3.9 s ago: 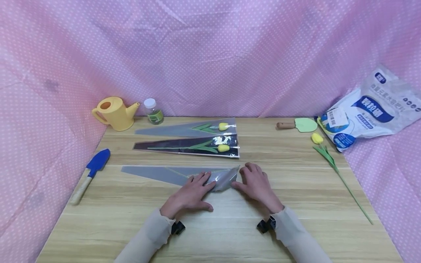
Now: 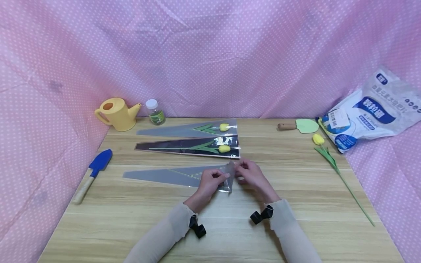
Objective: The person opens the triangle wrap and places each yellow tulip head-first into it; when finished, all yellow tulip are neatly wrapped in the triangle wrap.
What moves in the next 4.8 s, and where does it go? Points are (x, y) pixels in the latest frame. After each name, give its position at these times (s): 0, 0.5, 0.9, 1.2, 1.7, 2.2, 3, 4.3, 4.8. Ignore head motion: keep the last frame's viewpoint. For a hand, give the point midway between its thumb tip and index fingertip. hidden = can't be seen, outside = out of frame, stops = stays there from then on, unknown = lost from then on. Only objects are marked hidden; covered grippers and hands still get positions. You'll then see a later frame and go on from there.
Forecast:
yellow tulip with green stem: (341, 177) (341, 177) (341, 177) (341, 177) (341, 177) (341, 177) (341, 177) hidden (332, 178)
right hand: (234, 168) (239, 171) (241, 171) (240, 171) (243, 165) (281, 155) (330, 160) unknown

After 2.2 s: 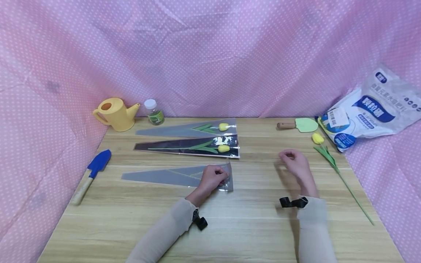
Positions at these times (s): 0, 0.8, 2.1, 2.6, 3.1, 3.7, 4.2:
yellow tulip with green stem: (340, 175) (340, 175) hidden (332, 178) (318, 176) (310, 168) (304, 165)
right hand: (281, 154) (329, 159) unknown

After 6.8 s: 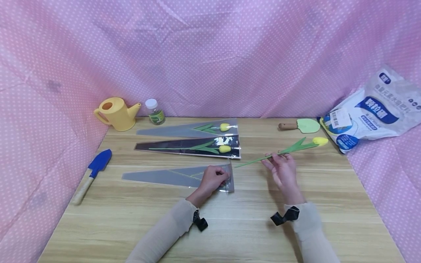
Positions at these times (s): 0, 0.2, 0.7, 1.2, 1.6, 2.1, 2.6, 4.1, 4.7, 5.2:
yellow tulip with green stem: (278, 154) (274, 155) (277, 153) (279, 153) (275, 154) (268, 159) (258, 162) (239, 165) (233, 167) (231, 166)
left hand: (227, 178) (228, 178) (228, 178) (227, 176) (228, 171) (234, 162) stops
right hand: (275, 154) (271, 155) (274, 153) (275, 153) (272, 154) (266, 158) (257, 161) (253, 159) (247, 161) (255, 158)

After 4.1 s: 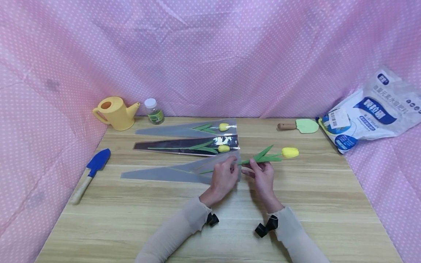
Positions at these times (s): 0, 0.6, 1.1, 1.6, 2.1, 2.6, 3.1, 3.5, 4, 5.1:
yellow tulip with green stem: (238, 164) (232, 167) (230, 166) (222, 168) (220, 168) (218, 169) (213, 170) (213, 170) (208, 171) (209, 170)
left hand: (236, 163) (237, 163) (235, 161) (236, 161) (234, 160) (236, 162) (236, 161) (236, 161) (237, 162) (226, 160)
right hand: (252, 159) (246, 161) (254, 158) (245, 162) (252, 160) (250, 162) (245, 164) (248, 163) (243, 165) (244, 165)

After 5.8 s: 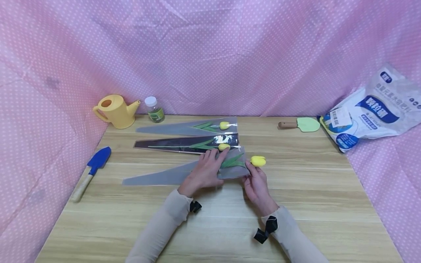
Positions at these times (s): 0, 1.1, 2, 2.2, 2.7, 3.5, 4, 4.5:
yellow tulip with green stem: (212, 169) (212, 165) (207, 166) (205, 167) (198, 168) (191, 171) stops
right hand: (247, 161) (258, 152) (255, 156) (253, 158) (248, 158) (239, 164) (239, 174) (240, 178)

